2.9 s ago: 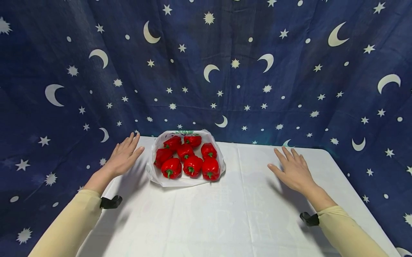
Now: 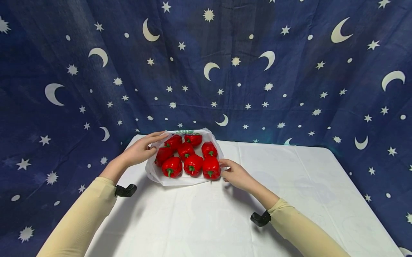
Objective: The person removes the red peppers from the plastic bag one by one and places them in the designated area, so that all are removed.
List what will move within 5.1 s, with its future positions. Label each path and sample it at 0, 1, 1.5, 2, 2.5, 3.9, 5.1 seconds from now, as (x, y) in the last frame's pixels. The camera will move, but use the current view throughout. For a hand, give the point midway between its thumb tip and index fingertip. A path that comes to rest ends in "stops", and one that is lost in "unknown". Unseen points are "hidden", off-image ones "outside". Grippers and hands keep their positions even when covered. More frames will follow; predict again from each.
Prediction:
red bell pepper: (211, 168) (211, 168) (211, 167) (211, 166) (211, 166) (224, 157) (246, 150)
right hand: (221, 168) (217, 165) (213, 164) (211, 161) (212, 161) (226, 153) (251, 145)

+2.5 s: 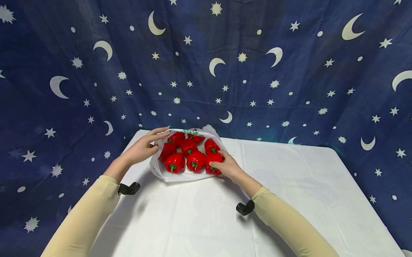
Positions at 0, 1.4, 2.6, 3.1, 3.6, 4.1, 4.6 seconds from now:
red bell pepper: (214, 163) (228, 155) (250, 148) (257, 147) (254, 149) (251, 150) (250, 151)
right hand: (215, 158) (230, 150) (255, 143) (262, 142) (258, 144) (254, 145) (252, 145)

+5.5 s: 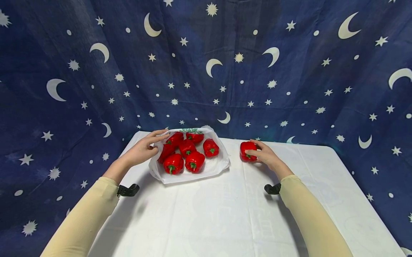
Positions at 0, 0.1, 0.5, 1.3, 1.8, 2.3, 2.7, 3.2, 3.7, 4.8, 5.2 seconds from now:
right hand: (250, 146) (250, 145) (251, 145) (259, 142) (258, 142) (255, 142) (250, 142) (241, 144) (230, 149) (205, 158) (202, 157)

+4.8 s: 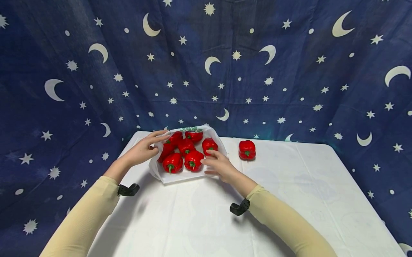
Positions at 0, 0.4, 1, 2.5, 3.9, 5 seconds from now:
red bell pepper: (194, 161) (194, 161) (194, 161) (194, 161) (195, 162) (210, 160)
right hand: (205, 156) (201, 156) (200, 156) (198, 157) (199, 158) (214, 157)

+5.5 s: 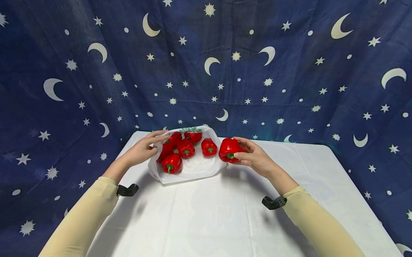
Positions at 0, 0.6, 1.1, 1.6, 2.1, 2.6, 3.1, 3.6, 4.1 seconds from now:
red bell pepper: (230, 151) (255, 144) (266, 146) (269, 149) stops
right hand: (236, 147) (261, 141) (273, 143) (275, 145) (273, 147) (272, 147) (275, 146) (275, 147) (281, 144)

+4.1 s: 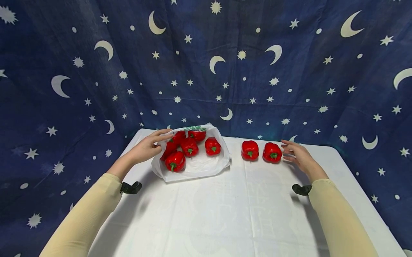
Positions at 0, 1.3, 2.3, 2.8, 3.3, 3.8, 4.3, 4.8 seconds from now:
right hand: (286, 144) (271, 139) (227, 150) (205, 154) (196, 155) (194, 154) (187, 155) (182, 154)

